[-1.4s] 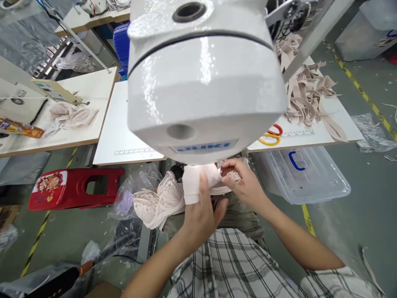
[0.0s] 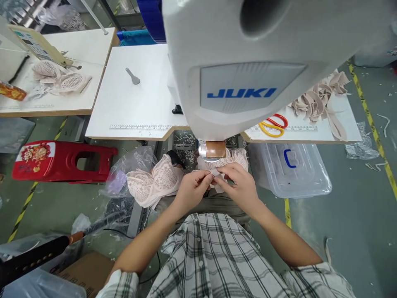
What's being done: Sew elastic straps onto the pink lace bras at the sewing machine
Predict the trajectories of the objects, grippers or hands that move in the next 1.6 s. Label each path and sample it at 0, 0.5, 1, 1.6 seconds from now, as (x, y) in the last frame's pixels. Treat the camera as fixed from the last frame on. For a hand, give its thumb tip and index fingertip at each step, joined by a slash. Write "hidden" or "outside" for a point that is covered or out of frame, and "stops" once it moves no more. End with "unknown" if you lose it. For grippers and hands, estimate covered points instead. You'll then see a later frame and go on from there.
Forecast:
pink lace bra: (228, 164) (229, 165) (218, 169) (217, 168)
red and yellow scissors: (270, 126) (273, 118) (270, 161) (227, 189)
left hand: (213, 175)/(215, 184) (212, 165)/(206, 179) (204, 166)/(203, 177) (204, 171)/(205, 181)
right hand: (216, 175)/(214, 172) (265, 135)/(255, 129) (269, 165)/(271, 160) (231, 194)/(226, 183)

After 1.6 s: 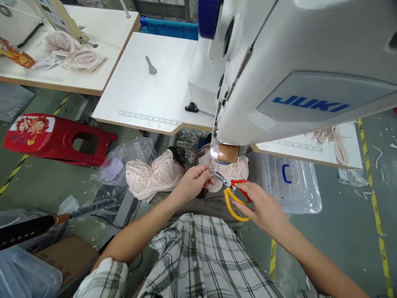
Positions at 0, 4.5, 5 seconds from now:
pink lace bra: (226, 171) (222, 161) (223, 162)
left hand: (213, 172)/(212, 182) (218, 171)/(224, 152) (218, 171)/(224, 152)

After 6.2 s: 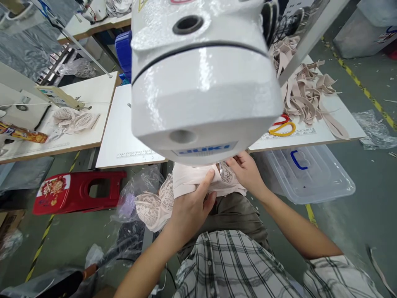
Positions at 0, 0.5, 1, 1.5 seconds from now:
pink lace bra: (208, 180) (218, 178) (235, 189) (234, 185)
left hand: (212, 190)/(211, 170) (216, 195)/(194, 166) (245, 234)/(235, 200) (226, 214)/(231, 207)
right hand: (225, 154)/(222, 156) (222, 164)/(222, 160) (239, 191)/(242, 199) (230, 210)/(232, 215)

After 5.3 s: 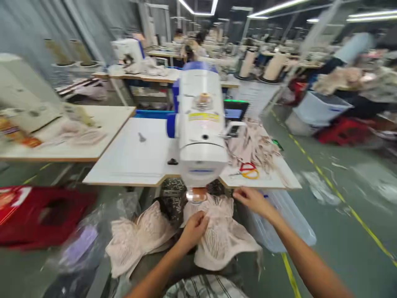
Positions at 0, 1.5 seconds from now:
pink lace bra: (218, 232) (225, 223)
left hand: (214, 215)/(211, 225) (217, 218)/(220, 214)
right hand: (232, 185)/(231, 187) (239, 149)/(243, 152)

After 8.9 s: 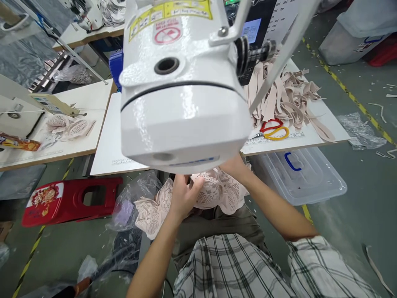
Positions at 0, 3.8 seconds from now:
pink lace bra: (217, 189) (340, 257)

